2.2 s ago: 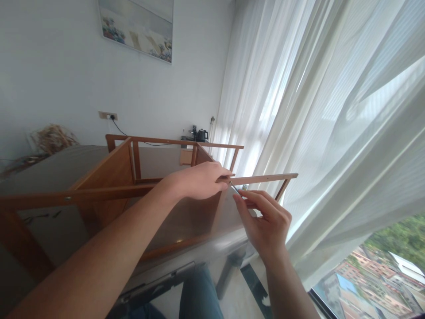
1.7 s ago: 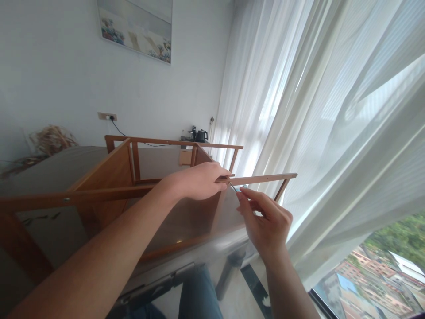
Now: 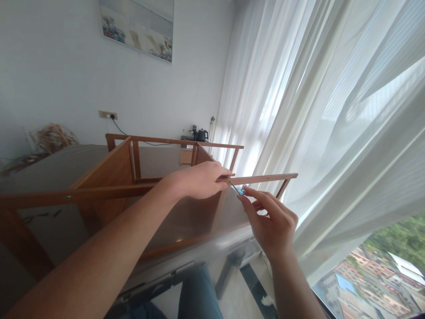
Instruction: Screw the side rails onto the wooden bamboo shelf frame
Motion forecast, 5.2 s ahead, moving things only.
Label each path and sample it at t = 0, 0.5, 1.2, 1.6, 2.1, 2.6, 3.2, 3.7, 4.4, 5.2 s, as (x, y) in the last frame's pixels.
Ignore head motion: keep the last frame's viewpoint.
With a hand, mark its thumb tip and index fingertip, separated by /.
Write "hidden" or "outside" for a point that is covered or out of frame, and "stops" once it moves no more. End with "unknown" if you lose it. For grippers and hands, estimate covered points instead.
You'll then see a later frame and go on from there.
right hand: (245, 198)/(244, 191) (243, 199)/(245, 197) (241, 198)/(242, 205) (240, 197)/(242, 209) (239, 204)/(236, 197) (238, 204)/(237, 196) (239, 197)/(238, 197) (243, 196)/(243, 185) (246, 201)/(242, 188) (244, 198)/(241, 194)

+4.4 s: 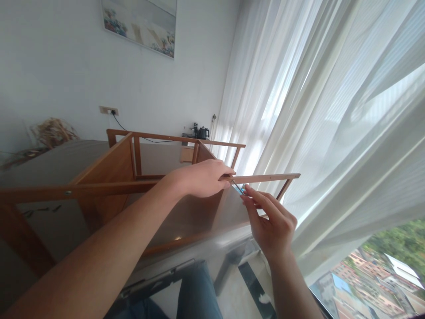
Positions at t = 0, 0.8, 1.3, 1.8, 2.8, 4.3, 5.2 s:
right hand: (249, 200)/(246, 187) (247, 197)/(244, 193) (241, 202)/(238, 195) (242, 202)/(239, 195) (247, 188)/(244, 187) (242, 205)/(236, 190) (246, 198)/(247, 189)

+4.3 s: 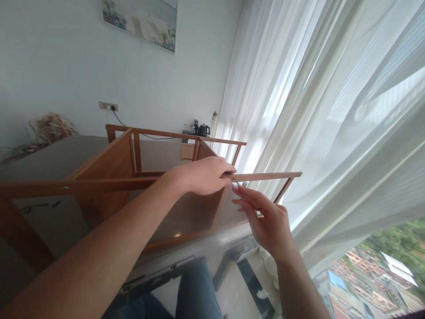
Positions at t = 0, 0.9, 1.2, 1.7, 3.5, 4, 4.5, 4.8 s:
small metal hex key: (236, 183) (239, 185) (239, 186) (239, 185) hidden hidden hidden (244, 246)
left hand: (234, 181)/(237, 181) (233, 181)/(234, 182) (234, 181)/(235, 182) (232, 181)/(235, 179) (227, 180)/(237, 165) (180, 245)/(181, 232) (207, 232)/(203, 233) (207, 231)/(203, 237)
right hand: (243, 204)/(238, 188) (248, 196)/(250, 187) (249, 196)/(248, 192) (247, 196)/(244, 191) unknown

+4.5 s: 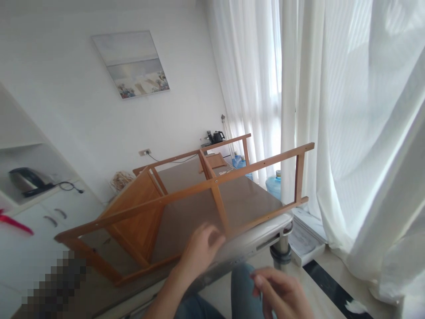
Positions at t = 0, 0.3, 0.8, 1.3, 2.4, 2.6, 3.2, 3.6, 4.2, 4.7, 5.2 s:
wooden bamboo shelf frame: (179, 198) (179, 198) (179, 207) (177, 208) (177, 201) (174, 186) (173, 176) (172, 176) (172, 178) stops
small metal hex key: hidden (249, 245) (242, 243) (234, 224) (229, 247) (224, 232) (214, 212) (213, 211) (214, 212) (218, 217) (221, 221)
left hand: (222, 236)/(220, 238) (222, 236)/(221, 241) (216, 251)/(215, 254) (212, 234)/(210, 231) (208, 244)/(202, 245) (203, 231)/(197, 231) (200, 219)/(195, 218) (200, 219)/(195, 219) (202, 219)/(195, 220) (203, 223)/(198, 222) (205, 226)/(202, 226)
right hand: (255, 276)/(251, 290) (253, 248)/(246, 247) (250, 249)/(242, 246) (246, 233)/(237, 231) (239, 253)/(229, 252) (236, 236)/(223, 235) (227, 217)/(213, 215) (229, 216)/(212, 214) (223, 216)/(215, 214) (223, 220)/(223, 220) (225, 224)/(227, 225)

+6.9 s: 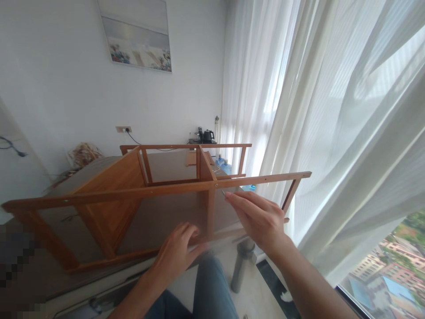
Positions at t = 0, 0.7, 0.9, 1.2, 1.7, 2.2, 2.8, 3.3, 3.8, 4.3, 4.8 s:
small metal hex key: (224, 192) (219, 185) (219, 186) (218, 186) (216, 184) (215, 183) (216, 188) (215, 189) (212, 190) (204, 182) (220, 185)
left hand: (205, 243)/(199, 238) (218, 192)/(217, 173) (217, 192)/(217, 174) (218, 191)/(219, 175) (218, 192)/(218, 175) (217, 192)/(218, 174) (218, 192)/(218, 173) (214, 193)/(217, 172) (213, 217)/(210, 215) (215, 223)/(209, 225) (214, 224)/(214, 222)
right hand: (235, 203)/(225, 198) (232, 191)/(218, 188) (230, 191)/(218, 189) (230, 191)/(220, 192) (229, 185)/(225, 191) (225, 182)/(227, 189) (220, 193)/(220, 193) (222, 198)/(214, 192) (222, 207)/(209, 190) (204, 185)/(216, 193) (228, 189)/(225, 182)

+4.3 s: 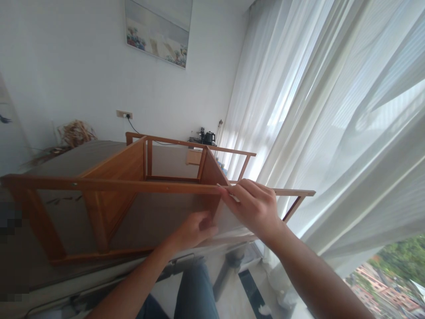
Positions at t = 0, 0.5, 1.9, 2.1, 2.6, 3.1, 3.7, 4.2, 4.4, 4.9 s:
small metal hex key: (221, 187) (236, 192) hidden (226, 182) (239, 195) (227, 198) (229, 196) (237, 188) (239, 194) (231, 197)
right hand: (222, 190)/(231, 199) (244, 197)/(242, 190) (218, 198)/(221, 208) (230, 180)/(231, 187) (244, 202)/(244, 199) (217, 206)/(224, 221) (217, 204)/(225, 220) (242, 184)/(244, 185) (248, 195)/(249, 202) (233, 205)/(230, 206)

